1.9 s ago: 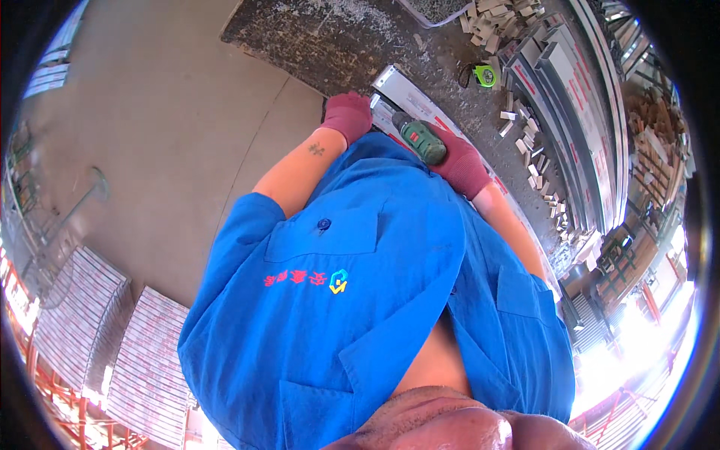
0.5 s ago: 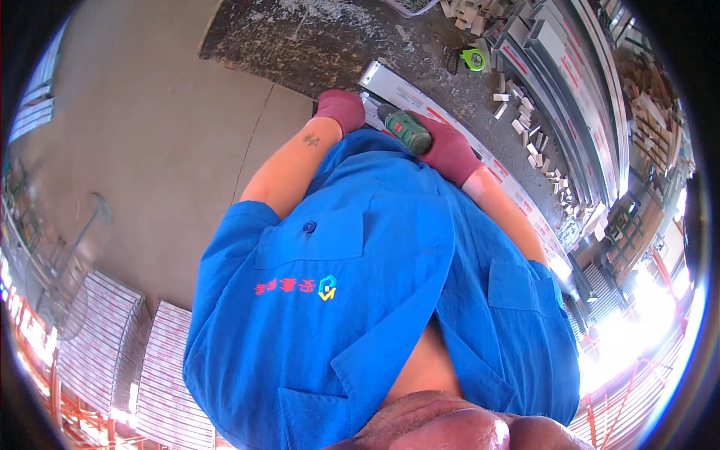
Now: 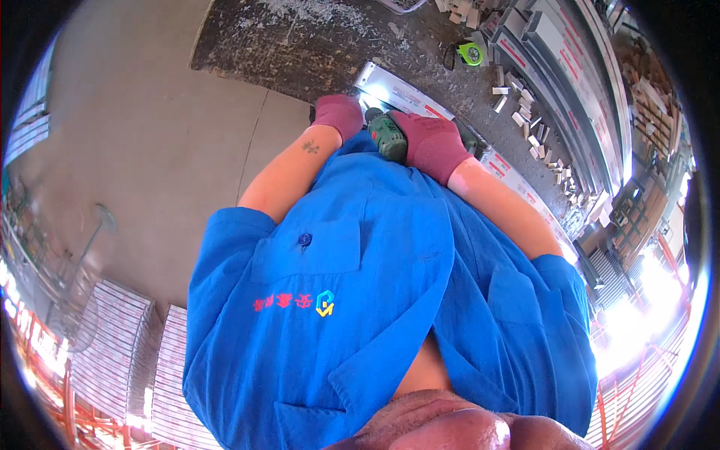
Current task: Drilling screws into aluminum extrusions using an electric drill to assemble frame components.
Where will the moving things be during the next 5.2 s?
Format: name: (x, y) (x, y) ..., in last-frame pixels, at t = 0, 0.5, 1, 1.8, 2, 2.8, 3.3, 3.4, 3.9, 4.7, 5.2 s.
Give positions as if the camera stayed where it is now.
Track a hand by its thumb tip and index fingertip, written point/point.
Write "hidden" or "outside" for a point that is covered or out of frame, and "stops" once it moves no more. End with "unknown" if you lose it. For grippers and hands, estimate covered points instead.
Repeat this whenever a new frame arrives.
green cordless drill: (389, 136) (391, 132) (391, 132) (382, 137) (379, 137) (379, 135) (379, 135) (380, 135) (380, 134) (389, 117) (425, 141)
left hand: (354, 112)/(350, 111) (356, 113)/(350, 114) (356, 114)/(347, 116) (357, 120)/(351, 119) (356, 122)/(350, 119) (354, 121)/(350, 119) (357, 123)/(350, 119) (357, 123)/(350, 119) (356, 122)/(350, 118) (356, 115)/(348, 113) (357, 127)/(335, 115)
right hand: (396, 142)/(398, 124) (399, 134)/(400, 122) (399, 135)/(401, 124) (394, 139)/(395, 122) (393, 138)/(393, 123) (395, 132)/(393, 121) (388, 133)/(392, 119) (391, 131)/(392, 119) (394, 128)/(392, 120) (407, 124)/(397, 109) (430, 156)/(421, 127)

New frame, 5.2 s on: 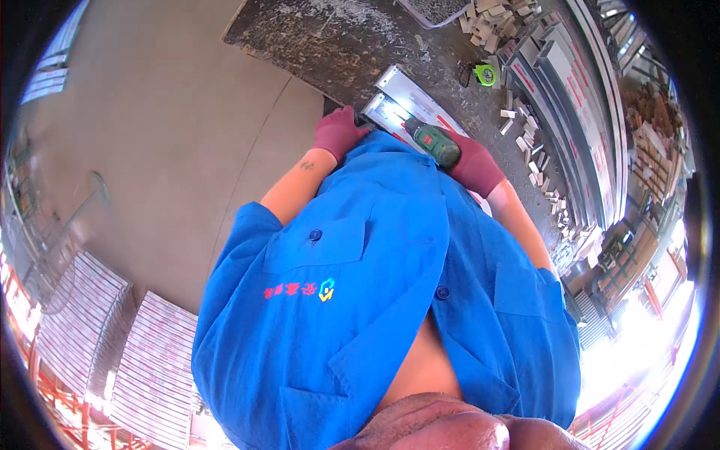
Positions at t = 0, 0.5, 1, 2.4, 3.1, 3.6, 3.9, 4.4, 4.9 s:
green cordless drill: (435, 143) (431, 143) (431, 142) (426, 151) (430, 151) (432, 155) (430, 152) (426, 138) (416, 135)
left hand: (370, 127)/(350, 113) (370, 118)/(361, 110) (370, 118)/(362, 110) (358, 115)/(364, 109) (364, 112)/(368, 107) (356, 126)/(360, 111) (361, 130)/(366, 108) (362, 119)/(348, 106) (369, 120)/(359, 107)
right hand: (439, 157)/(433, 130) (433, 155)/(430, 132) (431, 151)/(431, 136) (436, 167)/(423, 134) (435, 170)/(424, 133) (438, 173)/(425, 138) (437, 169)/(427, 138) (430, 156)/(422, 125) (419, 151)/(412, 123)

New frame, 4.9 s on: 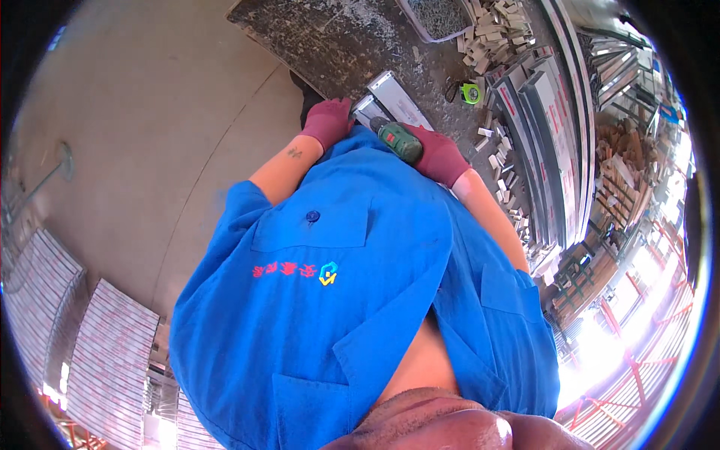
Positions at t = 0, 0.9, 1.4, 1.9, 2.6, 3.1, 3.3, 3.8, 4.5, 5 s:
green cordless drill: (401, 141) (374, 147) (368, 149) (367, 150) (367, 152) (366, 151) (365, 150) (370, 144) (403, 116) (428, 86)
right hand: (401, 156)/(398, 128) (387, 145)/(388, 134) (386, 139)/(385, 133) (388, 141)/(384, 131) (386, 139)/(385, 134) (387, 138)/(385, 132) (386, 137)/(384, 132) (385, 134)/(385, 131) (427, 127)/(418, 96) (435, 100)/(450, 77)

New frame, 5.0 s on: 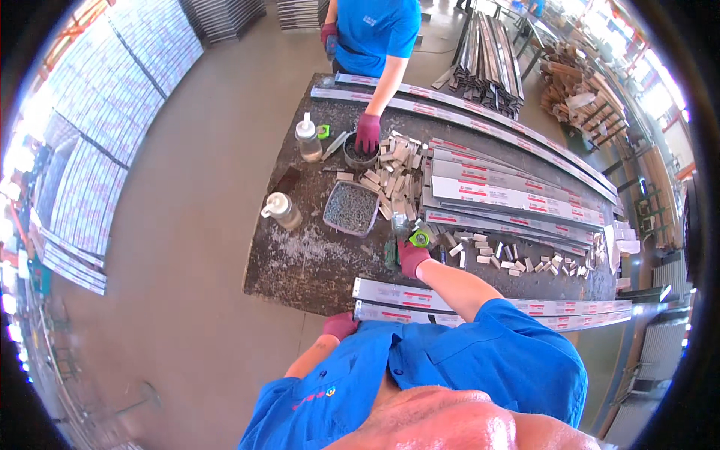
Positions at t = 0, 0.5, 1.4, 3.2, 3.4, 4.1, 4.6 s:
long aluminum extrusion with printed film: (439, 300) (439, 300) (490, 309) (456, 313) (493, 308) (518, 311) (497, 306)
long aluminum extrusion with printed film: (436, 319) (436, 319) (480, 327) (454, 331) (485, 328) (497, 329) (486, 329)
left hand: (359, 319)/(352, 319) (362, 317)/(342, 312) (361, 290)/(346, 289) (355, 296)/(346, 293) (363, 303)/(357, 302) (349, 284)/(337, 281) (336, 291)/(323, 287)
right hand: (406, 263)/(402, 239) (414, 277)/(409, 253) (473, 335)/(485, 317) (483, 338)/(492, 330) (495, 351)/(500, 350) (498, 332)/(487, 321) (521, 335)/(511, 321)

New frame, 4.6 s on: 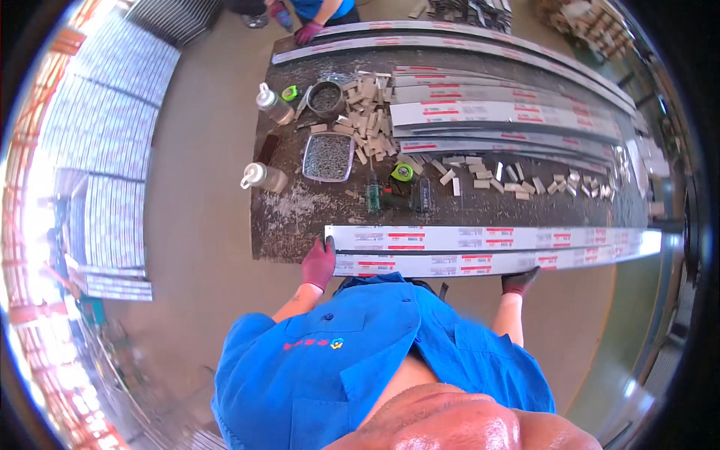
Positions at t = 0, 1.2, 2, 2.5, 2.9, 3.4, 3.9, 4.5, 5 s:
long aluminum extrusion with printed film: (478, 237) (504, 239) (478, 248) (417, 260) (379, 256) (389, 254) (358, 254) (355, 240) (358, 252)
long aluminum extrusion with printed film: (478, 264) (499, 268) (476, 277) (417, 290) (381, 286) (377, 283) (347, 281) (344, 266) (344, 279)
left hand: (328, 241)/(319, 239) (310, 238)/(296, 245) (277, 254)/(270, 258) (219, 268)/(219, 273) (191, 267)/(191, 273) (168, 261)/(170, 266) (159, 257)/(161, 261) (163, 248)/(162, 251) (166, 250)/(168, 256)
right hand: (540, 267)/(529, 249) (557, 264)/(548, 256) (555, 276)/(545, 270) (519, 289)/(509, 279) (473, 282)/(463, 272) (422, 272)/(414, 259) (386, 271)/(377, 257) (386, 258)/(376, 246) (385, 269)/(376, 258)

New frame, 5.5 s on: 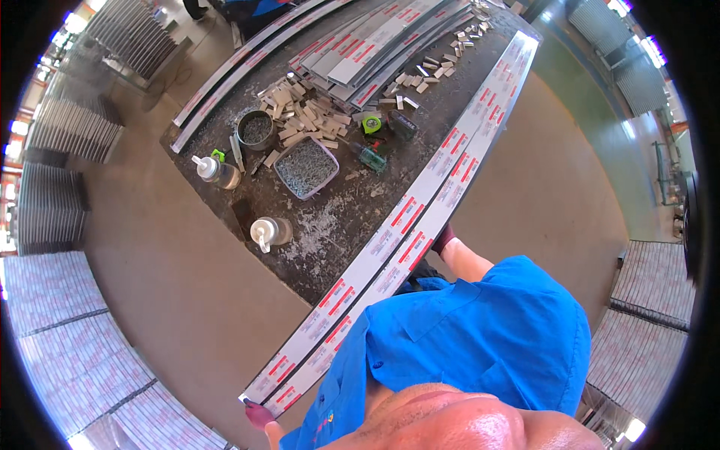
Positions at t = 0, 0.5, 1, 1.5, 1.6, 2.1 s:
long aluminum extrusion with printed film: (405, 215) (399, 209) (396, 203) (398, 209) (394, 210) (401, 206)
long aluminum extrusion with printed film: (417, 244) (409, 236) (406, 232) (408, 234) (407, 232) (417, 221)
left hand: (246, 399)/(252, 404) (249, 375)/(254, 379) (264, 364)/(267, 365) (268, 361)/(254, 369) (275, 361)/(260, 367) (352, 365)/(338, 374)
right hand: (434, 204)/(420, 204) (436, 200)/(426, 200) (423, 211)/(422, 213) (434, 213)/(440, 200) (424, 202)/(426, 183) (387, 155)/(374, 142)

